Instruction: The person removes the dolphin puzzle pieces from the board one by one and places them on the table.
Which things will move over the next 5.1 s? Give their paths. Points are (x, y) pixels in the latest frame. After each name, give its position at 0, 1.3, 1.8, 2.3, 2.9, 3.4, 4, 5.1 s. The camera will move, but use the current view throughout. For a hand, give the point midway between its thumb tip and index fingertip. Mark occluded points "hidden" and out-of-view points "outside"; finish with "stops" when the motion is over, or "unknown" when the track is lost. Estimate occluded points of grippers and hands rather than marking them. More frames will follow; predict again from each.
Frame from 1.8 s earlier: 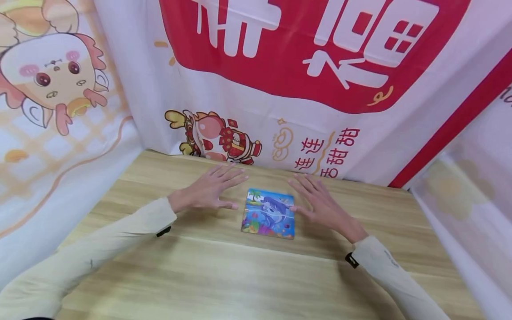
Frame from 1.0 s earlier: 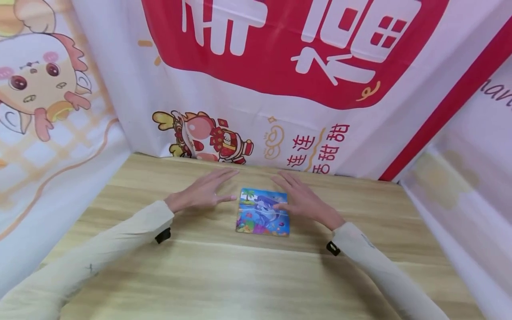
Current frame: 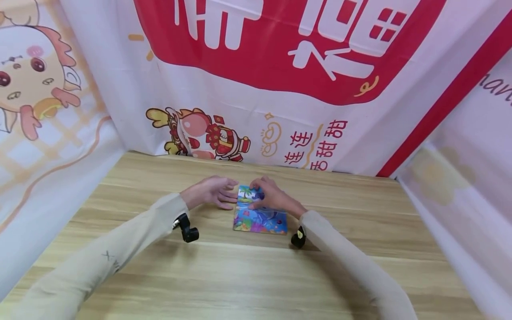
palm tree puzzle piece: (246, 193) (244, 190) (245, 189) (271, 187) (291, 189) stops
left hand: (232, 185) (235, 194) (235, 196) (233, 192) stops
right hand: (246, 197) (242, 191) (243, 186) (268, 182) (287, 186) (286, 188) (289, 183) (253, 189)

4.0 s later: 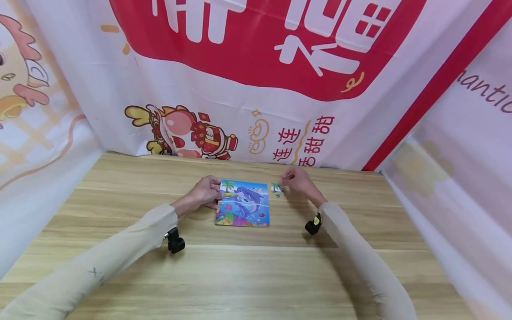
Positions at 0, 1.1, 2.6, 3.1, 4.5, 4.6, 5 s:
dolphin head puzzle piece: (244, 188) (243, 188) (244, 187) (250, 185) (293, 188) stops
right hand: (278, 181) (241, 188) (240, 186) (246, 180) (293, 183) (294, 183) (296, 186)

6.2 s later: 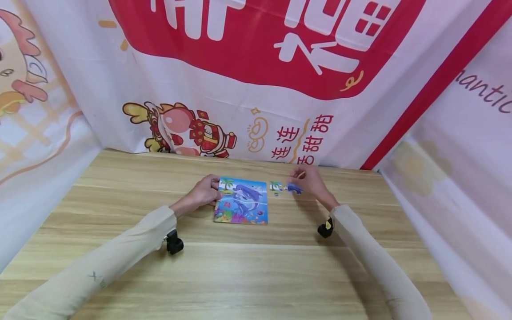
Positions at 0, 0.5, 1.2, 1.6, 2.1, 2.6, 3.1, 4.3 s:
blue sky corner puzzle piece: (259, 188) (259, 188) (259, 188) (260, 188) (258, 187) (260, 185) (276, 182) (313, 189)
right hand: (287, 178) (265, 184) (252, 189) (252, 191) (252, 188) (256, 183) (275, 177) (313, 185)

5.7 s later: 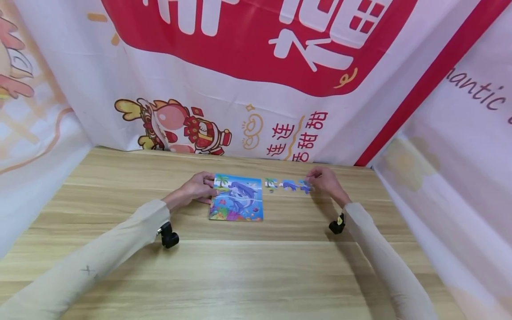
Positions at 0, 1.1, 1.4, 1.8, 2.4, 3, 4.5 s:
blue water edge puzzle piece: (221, 197) (221, 197) (221, 197) (219, 198) (220, 197) (220, 197) (233, 191)
right hand: (303, 178) (237, 189) (224, 194) (220, 199) (219, 198) (222, 192) (236, 186)

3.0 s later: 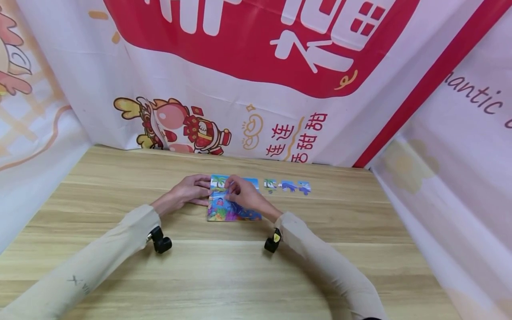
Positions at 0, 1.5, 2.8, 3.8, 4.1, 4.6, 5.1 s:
blue water edge puzzle piece: (219, 196) (232, 191) (272, 200) stops
right hand: (222, 192) (235, 186) (274, 196) (276, 194) (276, 190) (253, 187) (221, 199)

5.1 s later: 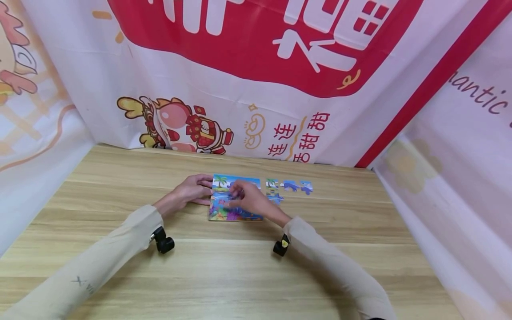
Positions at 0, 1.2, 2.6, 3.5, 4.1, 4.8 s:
colorful coral puzzle piece: (218, 213) (221, 210) (267, 208) (276, 213) stops
right hand: (223, 199) (217, 206) (264, 199) (274, 207) stops

